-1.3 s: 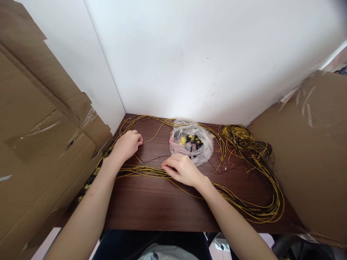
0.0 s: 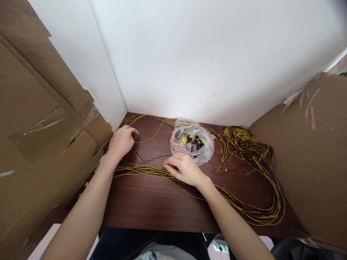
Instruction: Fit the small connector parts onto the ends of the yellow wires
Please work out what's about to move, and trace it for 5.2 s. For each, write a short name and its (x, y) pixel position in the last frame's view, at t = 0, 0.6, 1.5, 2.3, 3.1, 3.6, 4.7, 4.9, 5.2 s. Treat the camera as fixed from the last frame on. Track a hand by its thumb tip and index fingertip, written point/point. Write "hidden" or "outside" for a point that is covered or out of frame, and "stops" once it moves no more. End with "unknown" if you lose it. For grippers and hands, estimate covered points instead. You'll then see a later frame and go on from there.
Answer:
thin yellow wire: (155, 136) (153, 135) (154, 136) (157, 130) (153, 125) (170, 141) (170, 146) (172, 153) (168, 177)
left hand: (130, 135)/(138, 135) (128, 140)/(135, 129) (131, 138)/(137, 135) (142, 129)/(146, 130) (135, 127)/(141, 125) (160, 146)/(169, 147) (160, 139)/(162, 139) (162, 140)/(164, 140) (171, 150)/(177, 140)
right hand: (166, 166)/(164, 167) (165, 166)/(164, 168) (166, 167)/(164, 168) (166, 166)/(164, 168) (166, 165)/(164, 167) (171, 155)/(177, 134) (197, 136)/(198, 145) (196, 136)/(198, 146) (174, 152)/(174, 161)

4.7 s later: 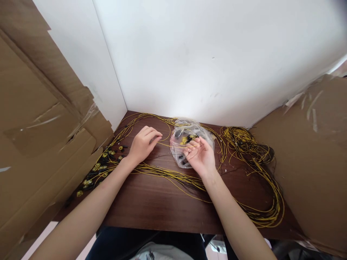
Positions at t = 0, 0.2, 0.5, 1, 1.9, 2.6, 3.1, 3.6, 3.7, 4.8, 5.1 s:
thin yellow wire: (170, 146) (171, 152) (167, 177) (175, 166) (195, 153) (213, 138) (237, 135) (167, 130) (192, 139) (190, 148) (185, 150)
left hand: (161, 138)/(162, 138) (162, 139)/(164, 139) (171, 149)/(178, 140) (174, 152)/(174, 153) (170, 148)/(176, 135) (163, 141)/(166, 140) (152, 131)/(154, 130) (156, 135)/(156, 137) (165, 144)/(166, 145) (176, 157)/(183, 153) (177, 159)/(183, 157)
right hand: (198, 136)/(198, 145) (196, 136)/(198, 146) (174, 151)/(174, 160) (190, 143)/(190, 152) (250, 135)/(252, 138) (293, 134)/(299, 139) outside unknown

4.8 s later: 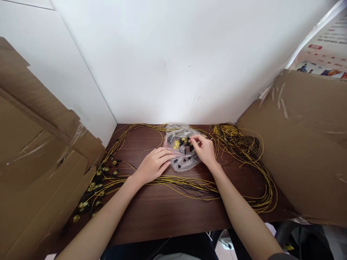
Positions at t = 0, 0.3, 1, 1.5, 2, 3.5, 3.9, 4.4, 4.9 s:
thin yellow wire: (183, 152) (179, 154) (181, 153) (177, 150) (203, 154) (173, 149) (173, 149) (174, 151) (175, 152)
small black connector: hidden hidden (181, 143) (170, 150) (169, 152) (167, 151) (165, 150) (169, 152) (170, 154)
left hand: (171, 162)/(177, 158) (172, 164)/(178, 162) (171, 163)/(177, 162) (170, 156)/(171, 149) (170, 155)/(169, 152) (167, 151)/(167, 149) (166, 151)/(163, 144) (171, 156)/(168, 153) (171, 157)/(170, 154)
right hand: (192, 140)/(189, 140) (182, 145)/(178, 145) (184, 145)/(179, 145) (172, 150)/(170, 148) (180, 145)/(176, 144) (177, 147)/(177, 158) (178, 148)/(177, 162) (173, 153)/(175, 160) (174, 152)/(176, 160)

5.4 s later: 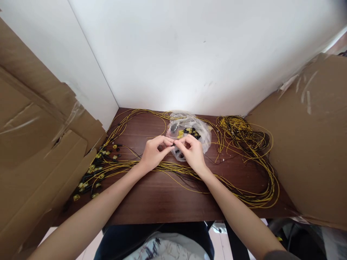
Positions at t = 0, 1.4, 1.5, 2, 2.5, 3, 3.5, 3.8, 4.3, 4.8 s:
left hand: (174, 147)/(173, 148) (175, 147)/(172, 149) (174, 146)/(171, 148) (174, 146)/(170, 147) (175, 147)/(172, 145) (172, 142)/(169, 140) (172, 142)/(173, 141) (173, 143)/(174, 145) (170, 141)/(170, 146) (172, 143)/(172, 152)
right hand: (176, 142)/(177, 147) (174, 145)/(175, 146) (174, 145)/(173, 145) (176, 143)/(176, 140) (175, 144)/(178, 140) (178, 143)/(177, 145) stops

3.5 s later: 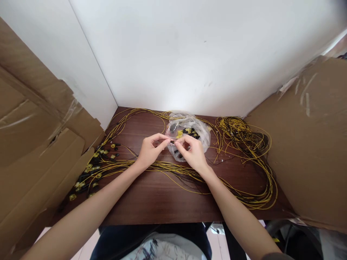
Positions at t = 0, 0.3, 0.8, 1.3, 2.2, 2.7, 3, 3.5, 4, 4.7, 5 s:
left hand: (171, 142)/(171, 141) (172, 143)/(173, 145) (169, 141)/(169, 146) (170, 143)/(170, 152) (172, 142)/(170, 153) (173, 145)/(171, 155) (171, 142)/(170, 153) (172, 144)/(170, 155) (172, 143)/(171, 152) (171, 142)/(171, 148) (168, 139)/(169, 142)

